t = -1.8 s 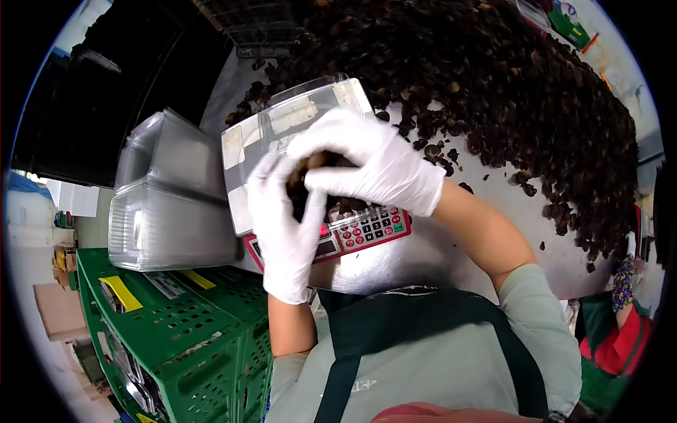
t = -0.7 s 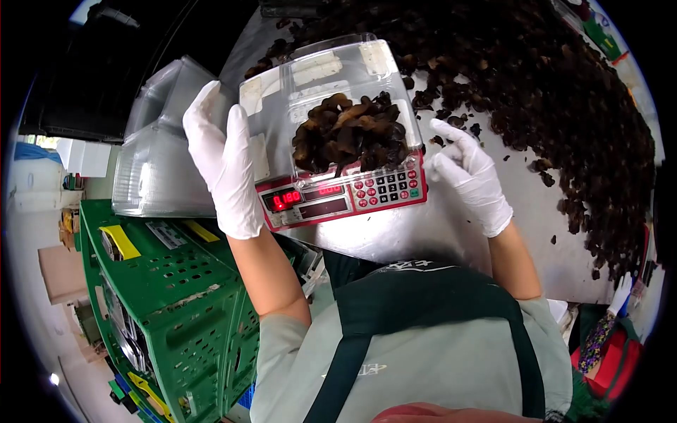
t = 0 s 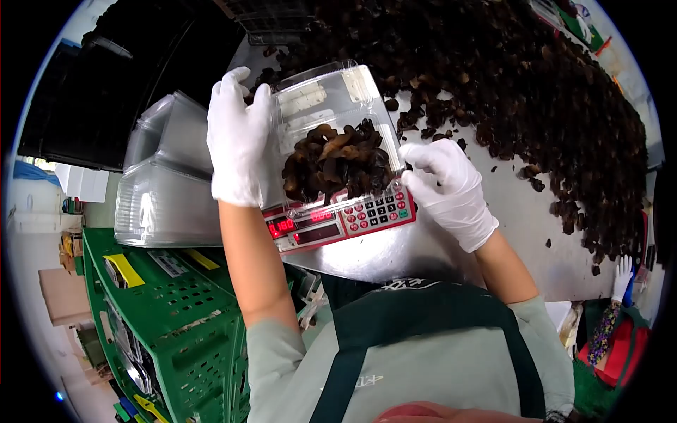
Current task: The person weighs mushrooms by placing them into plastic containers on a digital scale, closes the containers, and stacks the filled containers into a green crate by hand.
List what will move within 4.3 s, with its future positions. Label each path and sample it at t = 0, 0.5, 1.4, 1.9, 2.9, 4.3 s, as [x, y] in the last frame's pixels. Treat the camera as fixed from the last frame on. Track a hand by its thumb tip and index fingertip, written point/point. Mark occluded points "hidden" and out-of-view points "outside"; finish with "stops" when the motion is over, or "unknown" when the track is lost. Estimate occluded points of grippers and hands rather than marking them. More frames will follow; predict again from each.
left hand: [263, 87]/[243, 73] [325, 191]/[322, 185] [335, 177]/[330, 179] [363, 209]/[357, 206] [406, 256]/[412, 244] [255, 104]/[248, 76]
right hand: [406, 170]/[400, 146] [365, 171]/[360, 166] [381, 155]/[373, 148] [382, 215]/[370, 168] [554, 203]/[557, 196] [418, 164]/[422, 128]

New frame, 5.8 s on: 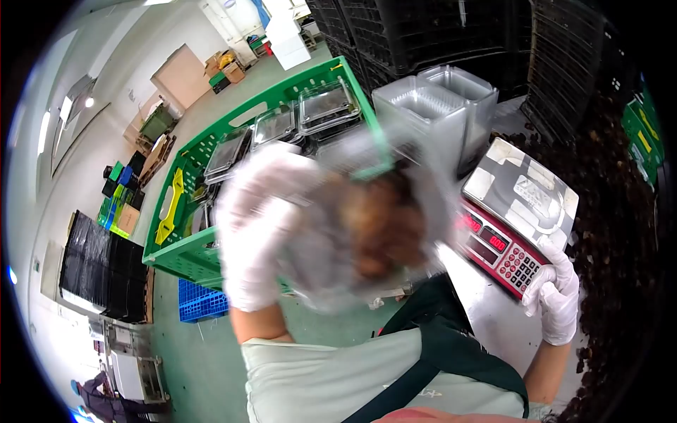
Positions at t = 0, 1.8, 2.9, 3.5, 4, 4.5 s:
clear plastic clamshell container: hidden hidden hidden [579, 254] [587, 262] [552, 217]

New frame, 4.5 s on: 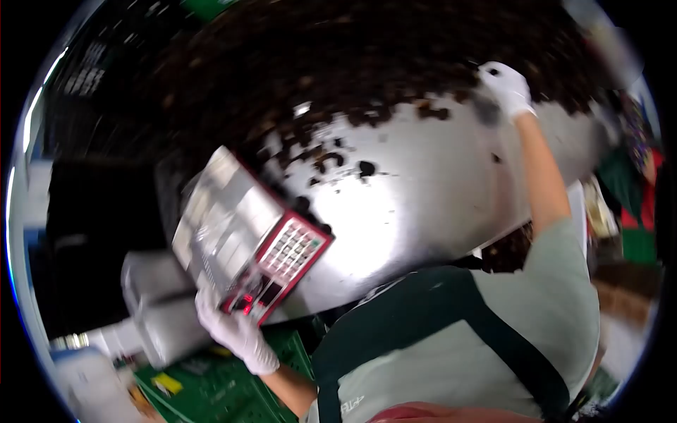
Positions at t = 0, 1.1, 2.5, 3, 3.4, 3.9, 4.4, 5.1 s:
clear plastic clamshell container: [220, 233] [231, 210] [230, 218] [225, 211] stops
small handful of dark mushrooms: [487, 76] [238, 232] [238, 232] hidden hidden hidden hidden hidden
handful of dark mushrooms: hidden hidden [219, 192] [220, 225] [230, 223] stops
left hand: [234, 313]/[210, 286] [252, 259]/[231, 249] [227, 277]/[201, 269] [223, 259]/[186, 252] [191, 263]/[160, 250] [207, 255]/[191, 240] [222, 250]/[204, 235] [278, 260]/[249, 231]
right hand: [478, 73]/[479, 72] [424, 90]/[432, 49] [178, 178]/[178, 190] [204, 256]/[199, 237] [186, 173]/[174, 164] [451, 112]/[451, 89] [334, 172]/[316, 151] [291, 260]/[269, 224]

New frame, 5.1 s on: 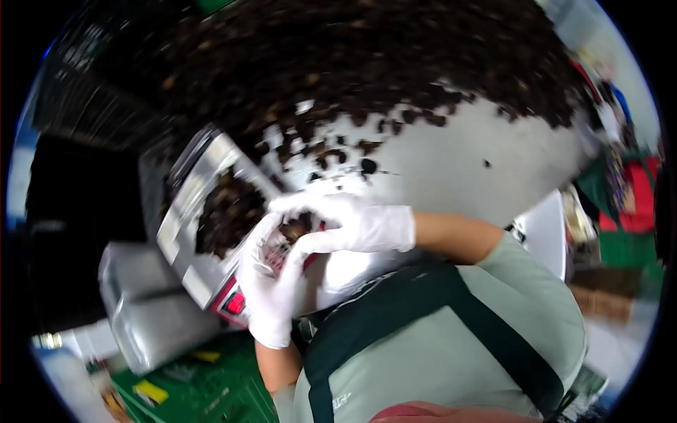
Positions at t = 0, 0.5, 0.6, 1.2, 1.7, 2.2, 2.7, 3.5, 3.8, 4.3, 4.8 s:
left hand: [289, 246]/[259, 215] [251, 260]/[224, 234] [250, 262]/[223, 236] [195, 326]/[171, 318] [216, 270]/[192, 255] [209, 265]/[189, 252] [197, 225]/[191, 215] [204, 228]/[192, 232] [191, 176]/[190, 171] [195, 158]/[198, 149] [438, 266]/[443, 248]
right hand: [310, 243]/[284, 207] [466, 154]/[466, 137] [437, 130]/[440, 108] [387, 124]/[384, 115] [274, 160]/[263, 153] [188, 222]/[183, 202] [332, 147]/[325, 144] [237, 200]/[221, 184] [318, 183]/[305, 174] [524, 190]/[529, 202] [452, 247]/[447, 228]

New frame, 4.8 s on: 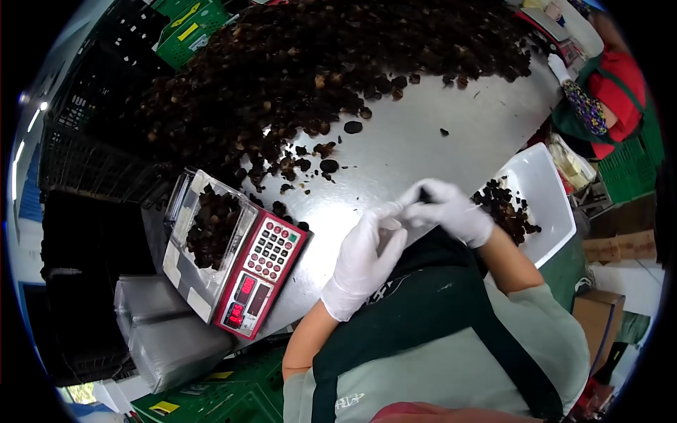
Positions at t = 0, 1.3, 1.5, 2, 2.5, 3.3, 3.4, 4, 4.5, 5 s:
brown mushroom piece: hidden [312, 125] [324, 135] [241, 157] [203, 247] [180, 281] [172, 283] hidden hidden hidden
small dark mushroom piece: hidden hidden hidden hidden hidden hidden hidden [292, 178] [264, 191] [269, 208]
left hand: [397, 233]/[393, 213] [349, 257]/[352, 244] [327, 272]/[329, 260] [304, 279]/[308, 267] [211, 245]/[200, 232] [181, 285]/[168, 278] [174, 285]/[162, 277] [152, 232]/[146, 232] [182, 272]/[172, 249] [215, 275]/[189, 267]
right hand: [414, 215]/[406, 199] [306, 126]/[310, 119] [320, 134]/[320, 130] [243, 155]/[237, 160] [213, 238]/[199, 235] [201, 253]/[178, 238] [179, 240]/[159, 223] [271, 172]/[264, 180] [231, 180]/[234, 185] [246, 201]/[229, 195]

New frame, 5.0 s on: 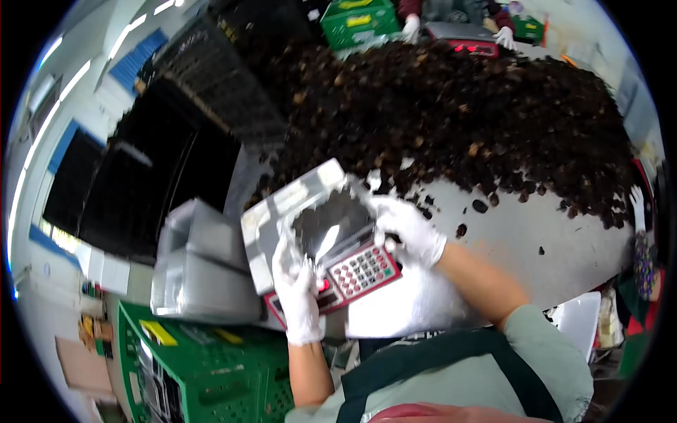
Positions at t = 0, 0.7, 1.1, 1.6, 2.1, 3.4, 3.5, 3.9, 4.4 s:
clear plastic clamshell container: [330, 224] [367, 257] [372, 312] [163, 411] [169, 394] hidden hidden hidden hidden
handful of dark mushrooms: [330, 224] [367, 257] [378, 321] [159, 410] [172, 395] hidden hidden hidden hidden
small dark mushroom piece: [392, 239] [424, 284] [452, 304] [388, 311] [445, 280] [442, 279] [448, 265] hidden hidden
left hand: [309, 265]/[283, 241] [357, 286]/[323, 253] [315, 329]/[305, 289] outside/[127, 420] [154, 388]/[152, 382] [333, 260]/[319, 236] [367, 266]/[360, 238] [434, 278]/[435, 263] [434, 279]/[440, 264]
right hand: [378, 222]/[362, 205] [419, 263]/[407, 235] [433, 291]/[404, 267] [365, 299]/[348, 290] [430, 264]/[420, 260] [438, 283]/[426, 275] [444, 263]/[430, 255] [478, 77]/[478, 60] [478, 136]/[475, 115]

